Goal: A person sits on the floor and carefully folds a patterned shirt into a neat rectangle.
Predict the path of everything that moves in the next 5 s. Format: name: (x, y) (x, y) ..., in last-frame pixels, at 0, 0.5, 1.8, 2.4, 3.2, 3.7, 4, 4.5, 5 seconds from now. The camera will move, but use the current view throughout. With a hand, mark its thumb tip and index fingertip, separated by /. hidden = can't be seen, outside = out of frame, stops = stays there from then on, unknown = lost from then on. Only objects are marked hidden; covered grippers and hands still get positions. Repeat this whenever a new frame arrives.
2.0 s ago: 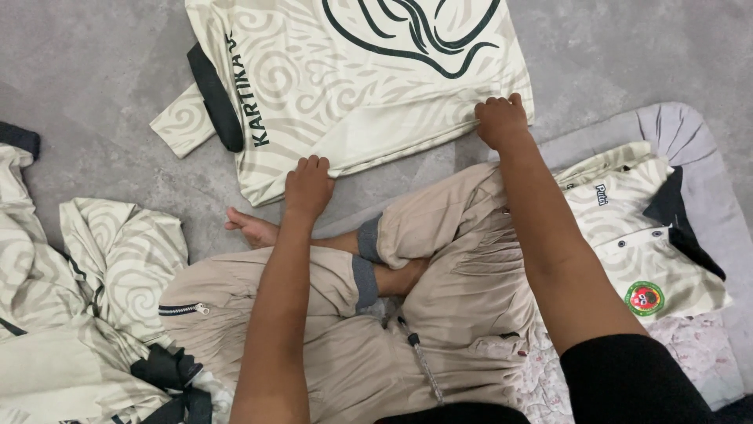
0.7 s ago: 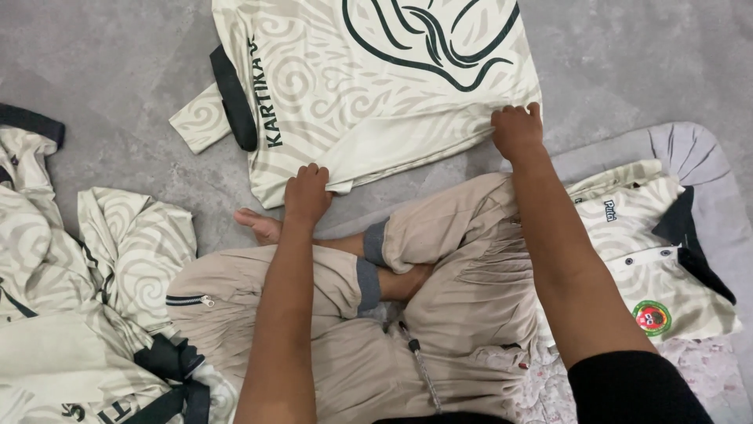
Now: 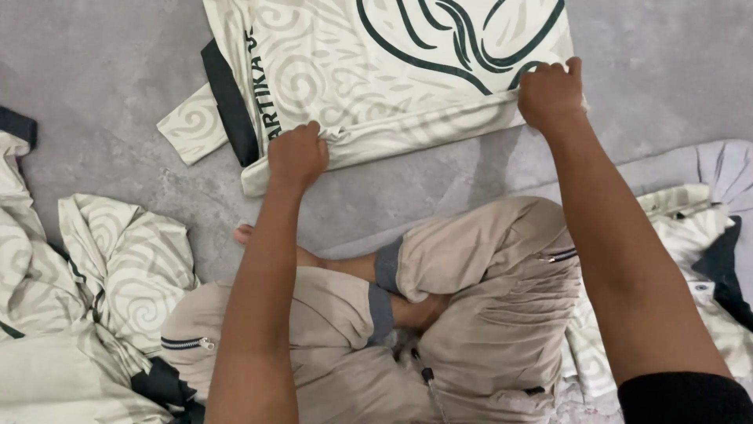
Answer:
cream patterned shirt with dark collar and mother-and-child print: (386, 57) (385, 61) (375, 76) (373, 72) (370, 91) (380, 92) (382, 82) (379, 93) (376, 88)
left hand: (319, 140)/(312, 144) (252, 137)/(238, 134) (228, 154)/(238, 152) (250, 154)/(244, 153) (231, 172)/(198, 176) (326, 175)/(315, 149) (330, 180)/(315, 154) (365, 170)/(356, 150) (356, 165)/(349, 147)
right hand: (538, 93)/(532, 96) (397, 145)/(392, 121) (413, 173)/(404, 160) (410, 178)/(403, 159) (419, 169)/(415, 137) (513, 135)/(513, 117) (506, 142)/(512, 127) (556, 139)/(578, 129) (567, 134)/(568, 131)

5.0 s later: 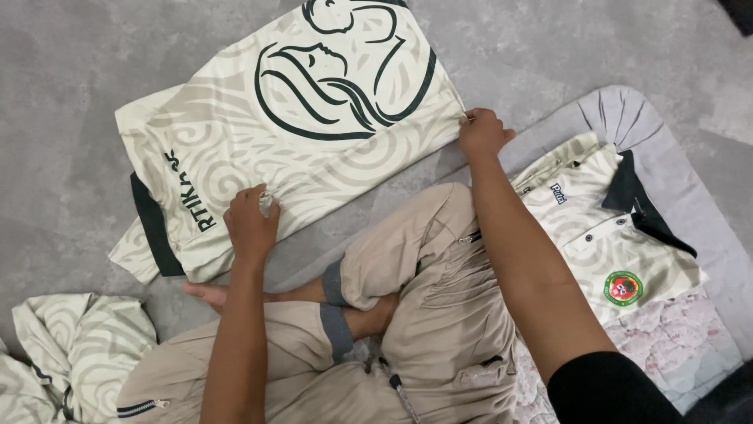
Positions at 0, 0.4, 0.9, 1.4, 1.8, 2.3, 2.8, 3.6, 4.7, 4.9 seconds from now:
cream patterned shirt with dark collar and mother-and-child print: (280, 127) (277, 128) (276, 127) (279, 127) (288, 130) (288, 130) (288, 130) (279, 139) (257, 147) (256, 151)
left hand: (274, 202)/(264, 188) (268, 194)/(258, 186) (263, 200)/(256, 195) (258, 185)/(253, 182) (248, 193)/(235, 180) (313, 276)/(306, 282) (348, 311)/(334, 303) (188, 300)/(187, 294) (173, 291)/(182, 293) (174, 292)/(181, 293)
right hand: (464, 121)/(464, 119) (446, 95)/(458, 86) (440, 95)/(442, 92) (454, 87)/(457, 78) (375, 127)/(367, 102) (335, 251)/(329, 233) (373, 252)/(387, 232) (264, 250)/(250, 243) (177, 272)/(174, 251) (177, 268)/(169, 249)

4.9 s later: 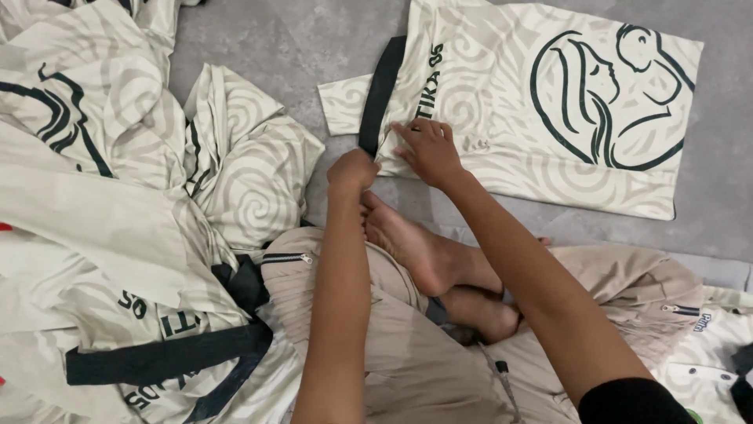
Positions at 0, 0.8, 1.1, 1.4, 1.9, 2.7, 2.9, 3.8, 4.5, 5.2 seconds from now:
cream patterned shirt with dark collar and mother-and-child print: (527, 106) (522, 103) (521, 103) (528, 101) (524, 102) (539, 109) (548, 108) (532, 109) (537, 111) (520, 108)
left hand: (378, 165)/(369, 169) (375, 163)/(367, 172) (377, 163)/(368, 170) (381, 135)/(372, 144) (401, 144)/(385, 122) (570, 196)/(569, 172) (565, 196)/(561, 171) (564, 205)/(564, 172) (565, 207)/(563, 176) (565, 213)/(564, 184)
right hand: (396, 148)/(396, 127) (393, 132)/(398, 128) (395, 127)/(398, 123) (434, 127)/(440, 118) (532, 166)/(550, 133) (580, 188)/(579, 170) (589, 180)/(589, 163) (669, 188)/(675, 187) (663, 203)/(674, 201) (648, 208)/(654, 202)

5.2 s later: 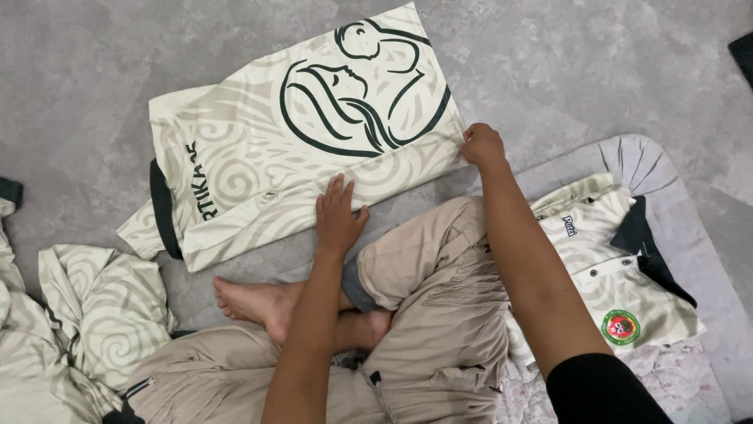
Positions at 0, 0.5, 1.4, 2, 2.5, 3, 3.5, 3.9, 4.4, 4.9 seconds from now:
left hand: (364, 206)/(352, 182) (364, 206)/(352, 182) (360, 201)/(352, 181) (363, 191)/(354, 175) (377, 196)/(355, 172) (320, 208)/(304, 185) (226, 240)/(214, 229) (228, 247)/(212, 230) (236, 235)/(228, 222) (338, 211)/(330, 199)
right hand: (462, 151)/(466, 143) (449, 153)/(464, 136) (455, 130)/(461, 126) (453, 125)/(452, 122) (404, 153)/(401, 142) (427, 159)/(422, 145) (245, 244)/(233, 237) (294, 228)/(285, 205) (410, 167)/(404, 148) (441, 162)/(437, 138)

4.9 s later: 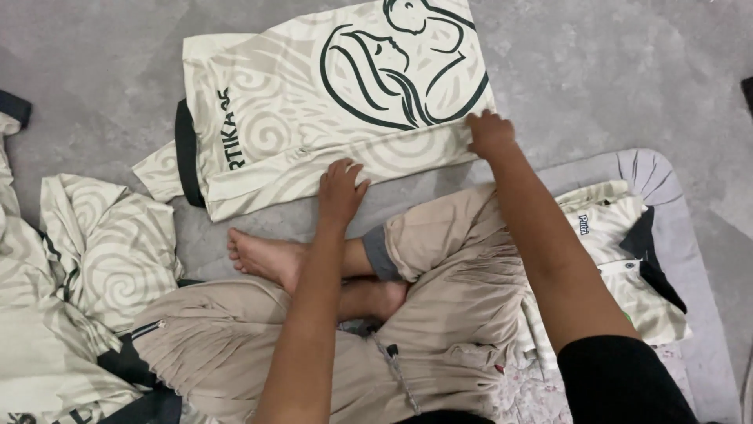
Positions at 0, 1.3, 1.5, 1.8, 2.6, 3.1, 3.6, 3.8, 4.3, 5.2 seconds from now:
left hand: (368, 180)/(361, 167) (371, 180)/(363, 165) (370, 180)/(363, 164) (366, 183)/(358, 167) (196, 210)/(201, 223) (194, 213)/(200, 225) (219, 201)/(216, 197) (281, 232)/(276, 246) (335, 234)/(328, 234) (239, 176)/(237, 169)
right hand: (470, 149)/(470, 124) (491, 146)/(491, 124) (419, 159)/(403, 148) (460, 149)/(461, 127) (224, 179)/(215, 168) (206, 176)/(204, 168) (326, 176)/(320, 162) (344, 188)/(340, 177) (335, 213)/(329, 199) (329, 207)/(324, 182)

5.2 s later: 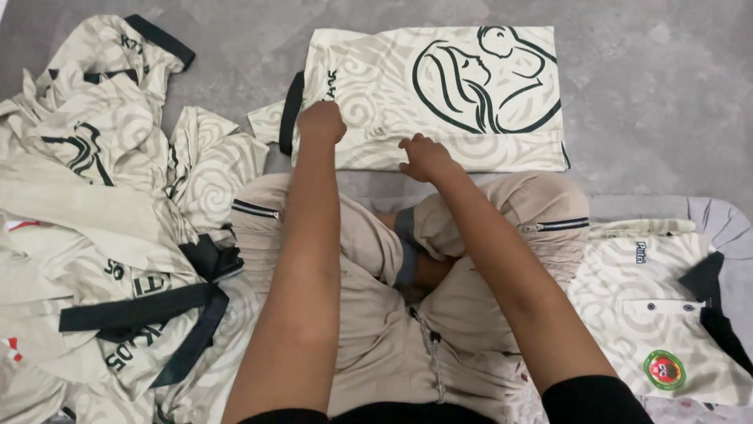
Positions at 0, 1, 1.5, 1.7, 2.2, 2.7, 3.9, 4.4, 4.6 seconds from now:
cream patterned shirt with dark collar and mother-and-child print: (421, 99) (418, 100) (416, 105) (416, 104) (411, 108) (406, 94) (404, 104) (402, 96) (397, 80)
left hand: (337, 129)/(336, 126) (340, 149)/(330, 134) (339, 153)/(328, 141) (339, 154)/(327, 142) (346, 137)/(330, 121) (373, 105)/(359, 86) (379, 120)/(367, 110) (377, 114)/(362, 94) (374, 110)/(359, 87)
right hand: (403, 169)/(404, 150) (417, 175)/(412, 160) (415, 180)/(411, 164) (415, 181)/(410, 165) (411, 171)/(408, 162) (386, 95)/(384, 84) (336, 64)/(338, 65) (349, 11)/(347, 17) outside

